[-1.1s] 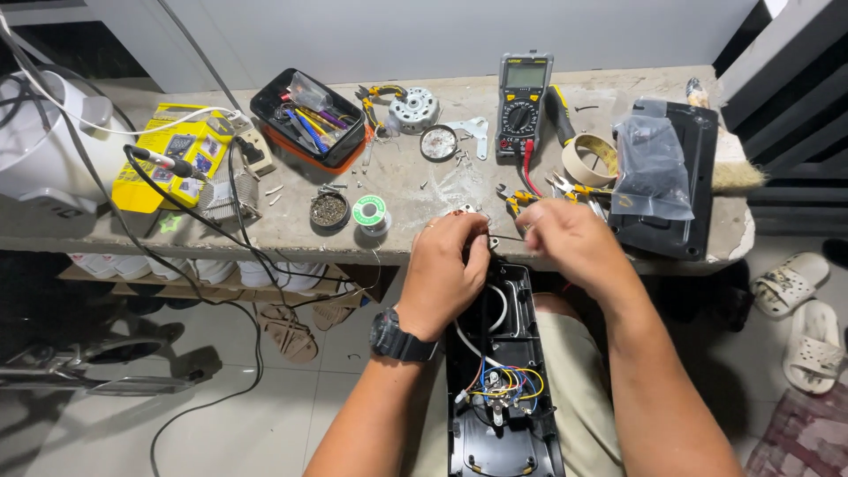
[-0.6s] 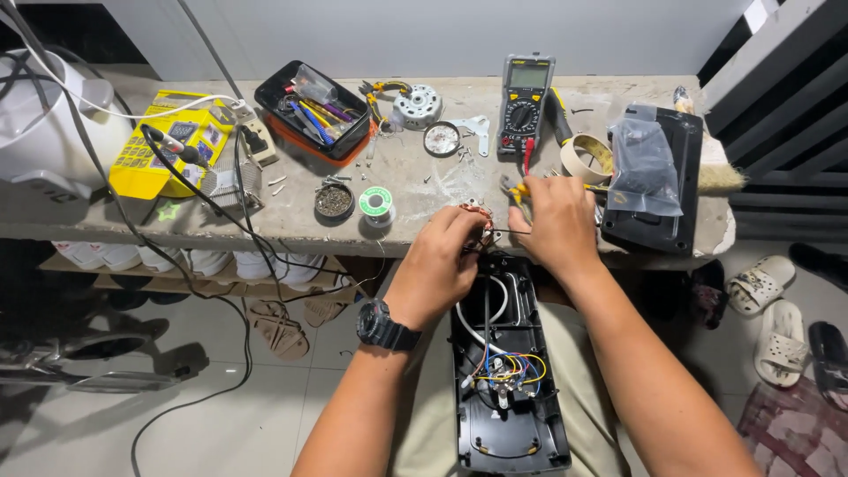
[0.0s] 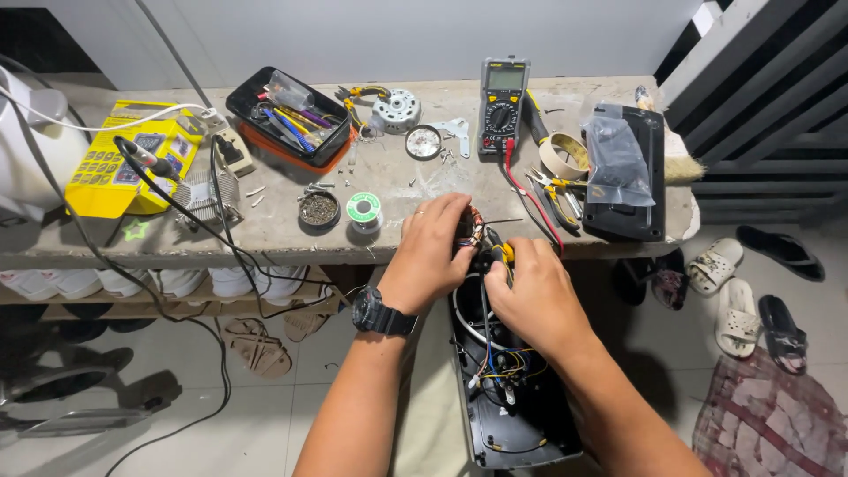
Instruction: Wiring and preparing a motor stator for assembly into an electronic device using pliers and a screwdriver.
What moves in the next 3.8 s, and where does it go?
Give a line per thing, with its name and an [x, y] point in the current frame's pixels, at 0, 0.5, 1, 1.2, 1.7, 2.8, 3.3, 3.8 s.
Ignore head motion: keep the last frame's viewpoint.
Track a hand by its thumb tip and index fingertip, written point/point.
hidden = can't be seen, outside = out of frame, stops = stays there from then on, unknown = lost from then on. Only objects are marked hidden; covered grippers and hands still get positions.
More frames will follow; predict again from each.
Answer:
yellow and black cutting pliers: [502, 252] [498, 245] [496, 243] [496, 243] [495, 244] [493, 240] [517, 216] [498, 195]
right hand: [497, 266]/[507, 246] [486, 253]/[504, 236] [485, 247]/[501, 233] [484, 250]/[500, 237] [486, 251]/[500, 237] [490, 248]/[498, 241] [508, 222]/[515, 212] [495, 205]/[497, 189]

